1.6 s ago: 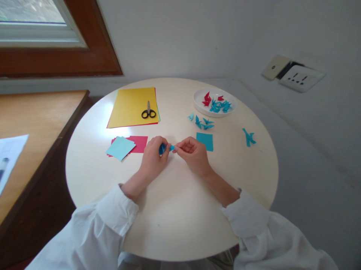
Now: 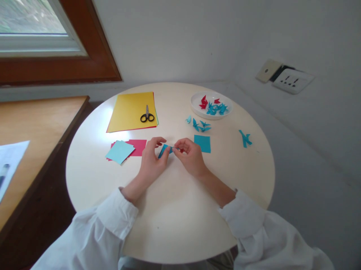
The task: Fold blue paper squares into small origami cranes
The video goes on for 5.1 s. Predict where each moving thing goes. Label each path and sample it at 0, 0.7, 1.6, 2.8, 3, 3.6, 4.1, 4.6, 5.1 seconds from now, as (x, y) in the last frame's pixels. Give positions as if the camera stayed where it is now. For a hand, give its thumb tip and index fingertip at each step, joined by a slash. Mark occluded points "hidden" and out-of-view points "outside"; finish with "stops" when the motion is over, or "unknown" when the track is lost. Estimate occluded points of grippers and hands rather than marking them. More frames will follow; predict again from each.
partly folded blue origami paper: (166, 151) (172, 147) (173, 146) (173, 146) (173, 146) (174, 147) (173, 149) stops
left hand: (167, 148)/(166, 143) (170, 150)/(170, 141) (173, 152)/(166, 144) (172, 148)/(164, 141) (171, 149)/(164, 141) (169, 152)/(167, 142) (171, 151)/(168, 143) (169, 148)/(165, 145) (173, 149)/(173, 149)
right hand: (172, 148)/(175, 147) (174, 146)/(178, 146) (176, 146)/(173, 149) (175, 150)/(168, 151) (175, 149)/(168, 151) (174, 147)/(173, 144) (174, 148)/(175, 149) (173, 148)/(177, 151) (174, 150)/(175, 153)

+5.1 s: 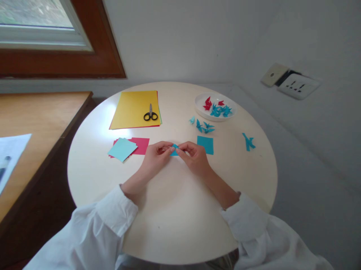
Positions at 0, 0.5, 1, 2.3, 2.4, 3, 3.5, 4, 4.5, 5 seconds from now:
partly folded blue origami paper: (175, 150) (175, 150) (175, 151) (175, 152) (175, 152) (175, 151) (176, 150) (180, 151) (181, 149) (182, 146)
left hand: (176, 148)/(175, 149) (175, 148)/(172, 151) (178, 150)/(175, 152) (176, 148)/(171, 153) (176, 148)/(171, 154) (174, 148)/(171, 153) (176, 150)/(174, 154) (177, 155)/(176, 161) (177, 154)/(173, 162) (177, 153)/(175, 155)
right hand: (177, 150)/(178, 153) (176, 150)/(178, 152) (176, 149)/(177, 151) (173, 152)/(178, 146) (172, 153)/(178, 146) (174, 153)/(178, 144) (178, 146)/(181, 147) (178, 148)/(179, 150) (180, 146)/(181, 147) (180, 146)/(182, 139)

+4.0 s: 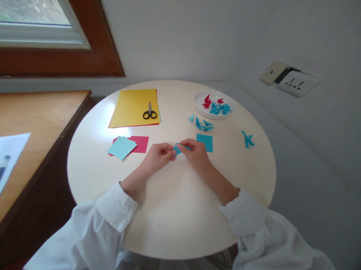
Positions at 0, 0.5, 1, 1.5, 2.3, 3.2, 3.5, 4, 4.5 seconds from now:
left hand: (177, 152)/(175, 158) (176, 152)/(173, 159) (176, 151)/(174, 152) (175, 151)/(177, 147) (172, 146)/(173, 148) (171, 147)/(173, 148) (172, 148)/(173, 148) (170, 146)/(171, 149) (175, 149)/(173, 149)
right hand: (177, 145)/(178, 148) (179, 143)/(180, 145) (179, 143)/(181, 137) (178, 143)/(178, 139) (176, 148)/(176, 143) (175, 147)/(177, 146) stops

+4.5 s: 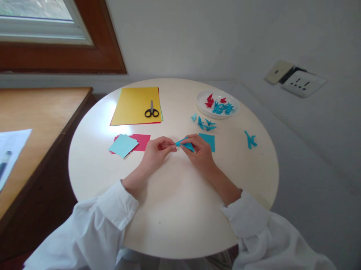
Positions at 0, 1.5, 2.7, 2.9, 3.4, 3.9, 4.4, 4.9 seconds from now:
partly folded blue origami paper: (184, 145) (185, 145) (185, 147) (185, 147) (184, 147) (184, 147) (180, 145) (177, 144)

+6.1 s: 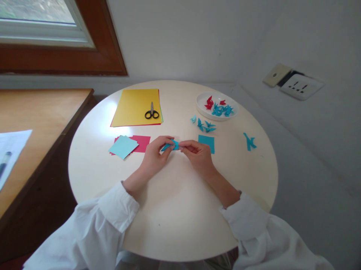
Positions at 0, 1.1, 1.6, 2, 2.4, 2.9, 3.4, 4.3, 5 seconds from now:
left hand: (173, 147)/(175, 145) (174, 148)/(172, 149) (174, 147)/(173, 147) (173, 147)/(171, 145) (173, 147)/(169, 145) (171, 146)/(168, 143) (171, 146)/(169, 143) (175, 147)/(175, 150) (173, 148)/(174, 150)

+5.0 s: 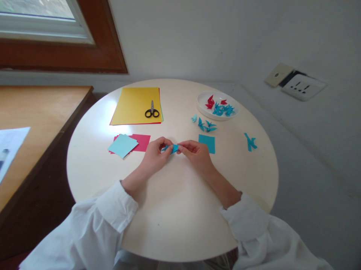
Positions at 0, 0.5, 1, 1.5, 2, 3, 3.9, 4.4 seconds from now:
left hand: (173, 147)/(174, 149) (172, 147)/(173, 149) (172, 147)/(172, 149) (172, 147)/(172, 149) (172, 147)/(172, 149) (171, 147)/(170, 147) stops

